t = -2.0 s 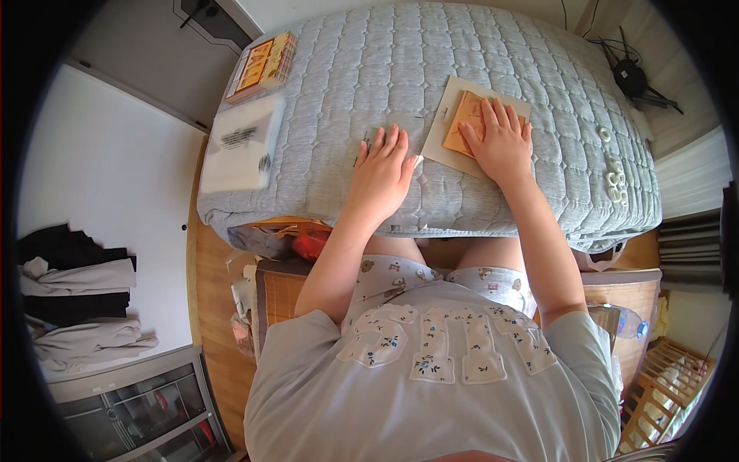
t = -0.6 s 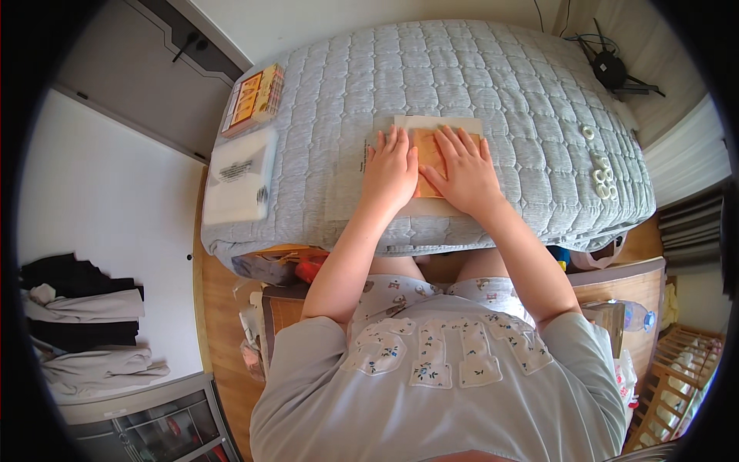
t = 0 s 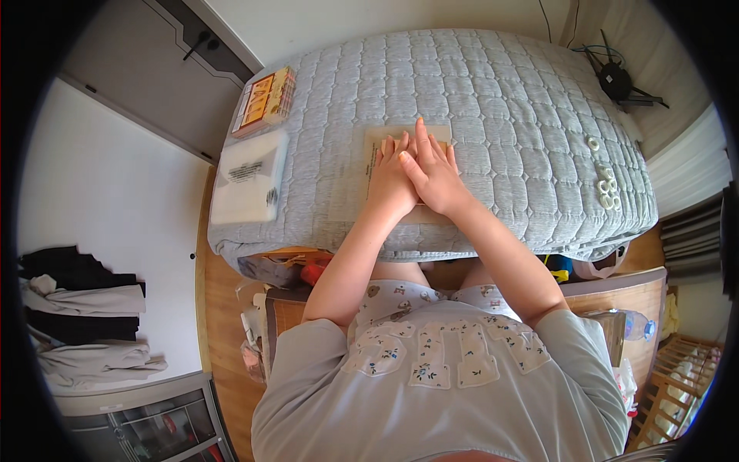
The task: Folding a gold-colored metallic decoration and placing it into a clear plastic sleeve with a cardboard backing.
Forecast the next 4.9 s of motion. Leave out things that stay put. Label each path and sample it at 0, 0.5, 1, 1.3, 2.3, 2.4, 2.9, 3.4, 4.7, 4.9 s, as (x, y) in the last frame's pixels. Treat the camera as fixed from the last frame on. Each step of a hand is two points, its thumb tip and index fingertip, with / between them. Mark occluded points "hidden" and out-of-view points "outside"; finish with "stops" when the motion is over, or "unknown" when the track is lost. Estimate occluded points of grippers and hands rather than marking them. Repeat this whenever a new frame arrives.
gold decoration on cardboard backing: (410, 173) (407, 174) (385, 172) (373, 172) (418, 162) (439, 161) (451, 161) (454, 164) (458, 170) (458, 170)
clear plastic sleeve with warning text: (379, 173) (380, 174) (372, 174) (372, 172) (420, 163) (441, 163) (454, 164) (457, 166) stops
thin translucent strip: hidden hidden hidden hidden (628, 155) (622, 157) (584, 170) (529, 188) (497, 179) (498, 179)
left hand: (429, 165)/(416, 138) (427, 164)/(413, 141) (427, 161)/(410, 139) (429, 162)/(412, 141) (460, 207)/(464, 159) (476, 214)/(485, 165) (488, 226)/(501, 177) (492, 211)/(503, 163) (425, 110)/(450, 123) (427, 110)/(452, 121)
right hand: (397, 158)/(421, 122) (443, 191)/(442, 170) (432, 194)/(428, 173) (423, 197)/(416, 177) (620, 150)/(624, 148) (630, 148)/(633, 147) (621, 139)/(623, 141) (551, 198)/(551, 195) (507, 177)/(512, 171) (504, 187)/(509, 173)

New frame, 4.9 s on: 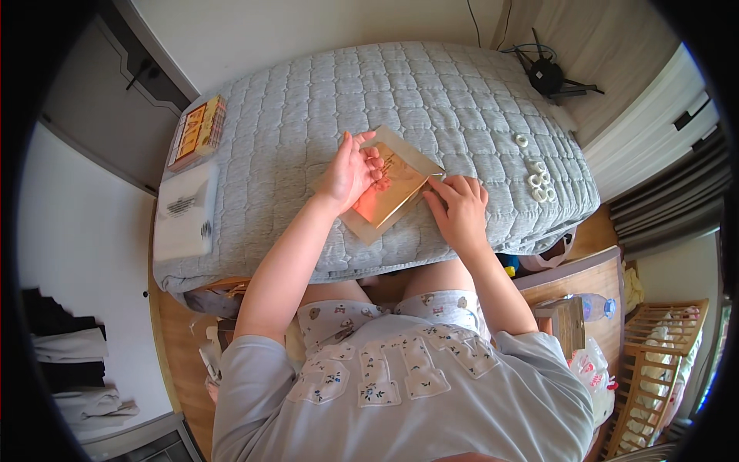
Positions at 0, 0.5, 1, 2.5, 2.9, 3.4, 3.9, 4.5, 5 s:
gold decoration on cardboard backing: (381, 185) (385, 185) (380, 183) (379, 185) (379, 187) (379, 215) (378, 226) (372, 238) (371, 234)
clear plastic sleeve with warning text: (381, 185) (385, 185) (380, 183) (379, 184) (379, 187) (379, 215) (378, 226) (372, 236) (371, 232)
thin translucent strip: (423, 188) hidden hidden (406, 211) (431, 214) hidden hidden hidden hidden
left hand: (346, 129)/(373, 137) (358, 126)/(378, 141) (320, 112)/(338, 111) (401, 210)/(398, 155) (399, 213)/(398, 156) (386, 248)/(407, 189) (387, 259)/(400, 215) (351, 299)/(348, 280) (338, 287)/(337, 279)
right hand: (429, 196)/(433, 181) (397, 234)/(397, 207) (392, 241)/(392, 208) (415, 233)/(415, 228) (437, 231)/(438, 232) (457, 248)/(459, 236) (429, 264)/(429, 251) (424, 275)/(424, 271) (422, 275)/(428, 271)

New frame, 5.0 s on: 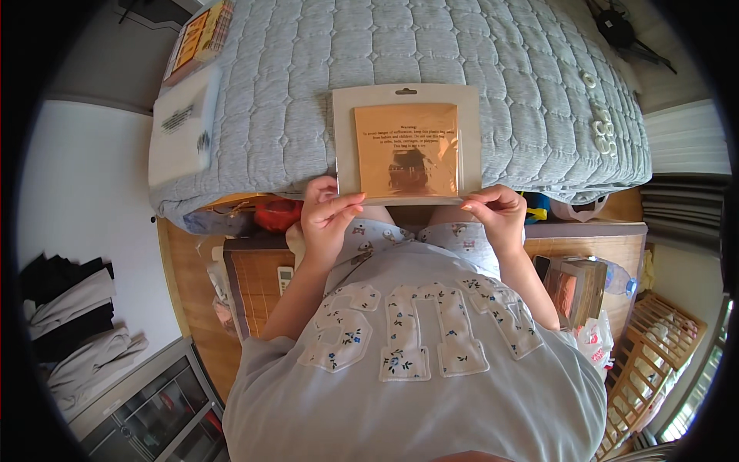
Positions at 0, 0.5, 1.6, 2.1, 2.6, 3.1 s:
gold decoration on cardboard backing: (406, 147) (402, 144) (403, 153) (380, 165) (396, 168) (499, 259)
clear plastic sleeve with warning text: (406, 144) (402, 142) (403, 151) (380, 163) (396, 165) (499, 259)
left hand: (361, 207)/(360, 197) (349, 194)/(348, 179) (325, 194)/(329, 169) (402, 195)/(418, 196) (323, 192)/(342, 188) (423, 276)/(435, 252)
right hand: (462, 204)/(469, 200) (463, 196)/(466, 192) (475, 192)/(470, 194) (436, 215)/(437, 214) (450, 217)/(453, 213) (544, 270)/(550, 264)

